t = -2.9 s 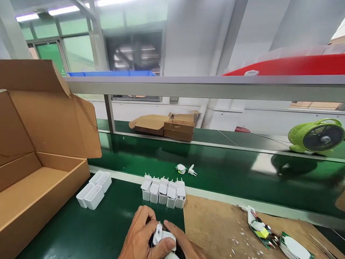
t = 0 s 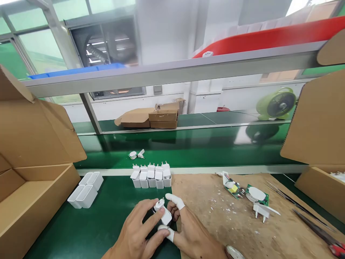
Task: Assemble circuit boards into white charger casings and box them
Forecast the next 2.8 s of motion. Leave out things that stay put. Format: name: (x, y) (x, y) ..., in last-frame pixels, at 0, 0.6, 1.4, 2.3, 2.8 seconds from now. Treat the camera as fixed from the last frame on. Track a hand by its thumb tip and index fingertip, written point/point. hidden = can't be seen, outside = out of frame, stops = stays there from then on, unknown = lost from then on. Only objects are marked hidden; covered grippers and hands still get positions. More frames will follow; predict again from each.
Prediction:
white charger with plug cap: (163, 213) (158, 210) (131, 181) stops
green circuit board with white plug cap: (135, 155) (135, 155) (126, 154) (181, 174) (206, 196)
left hand: (162, 227)/(165, 211) (157, 218)/(157, 212) (127, 157)/(126, 152) (198, 177)/(192, 169) (142, 184)/(146, 161)
right hand: (167, 227)/(164, 203) (166, 236)/(161, 203) unknown

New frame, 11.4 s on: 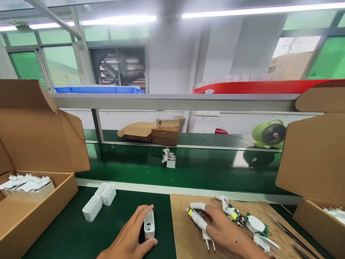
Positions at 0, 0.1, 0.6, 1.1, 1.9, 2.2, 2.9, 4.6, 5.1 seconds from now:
green circuit board with white plug cap: (198, 219) (190, 225) (183, 241) (177, 229) (163, 236) (162, 238) (162, 239) hidden hidden
white charger casing: (149, 224) (149, 225) (146, 229) (146, 226) (148, 234) (148, 236) (150, 238) hidden hidden
left hand: (149, 241)/(153, 207) (149, 242)/(152, 207) (147, 245)/(148, 206) (143, 240)/(144, 202) (152, 241)/(153, 216) (148, 239)/(154, 218) (148, 240)/(155, 219) unknown
right hand: (192, 215)/(194, 218) (184, 210)/(184, 212) (192, 254)/(178, 222) (194, 240)/(182, 231) (180, 248)/(168, 217) (179, 250)/(168, 218) (178, 251)/(163, 221) unknown

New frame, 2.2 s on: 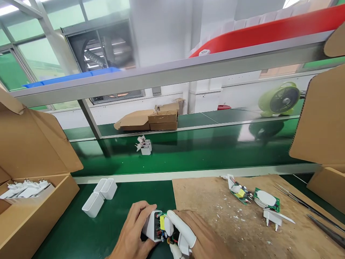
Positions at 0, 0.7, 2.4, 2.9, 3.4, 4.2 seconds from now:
green circuit board with white plug cap: (166, 227) (167, 228) hidden hidden (163, 202) (154, 216)
white charger casing: (152, 226) (154, 227) hidden hidden (156, 214) (156, 223)

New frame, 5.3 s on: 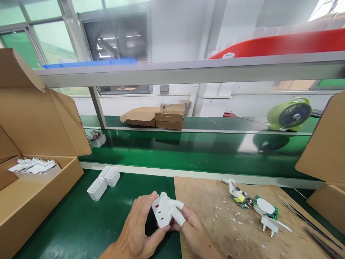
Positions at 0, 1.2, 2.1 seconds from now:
white charger casing: (162, 212) (167, 211) (162, 186)
left hand: (161, 220)/(156, 192) (163, 226)/(168, 201) (159, 190)/(166, 179)
right hand: (169, 206)/(162, 203) (168, 221)/(171, 214) (170, 210)/(175, 214)

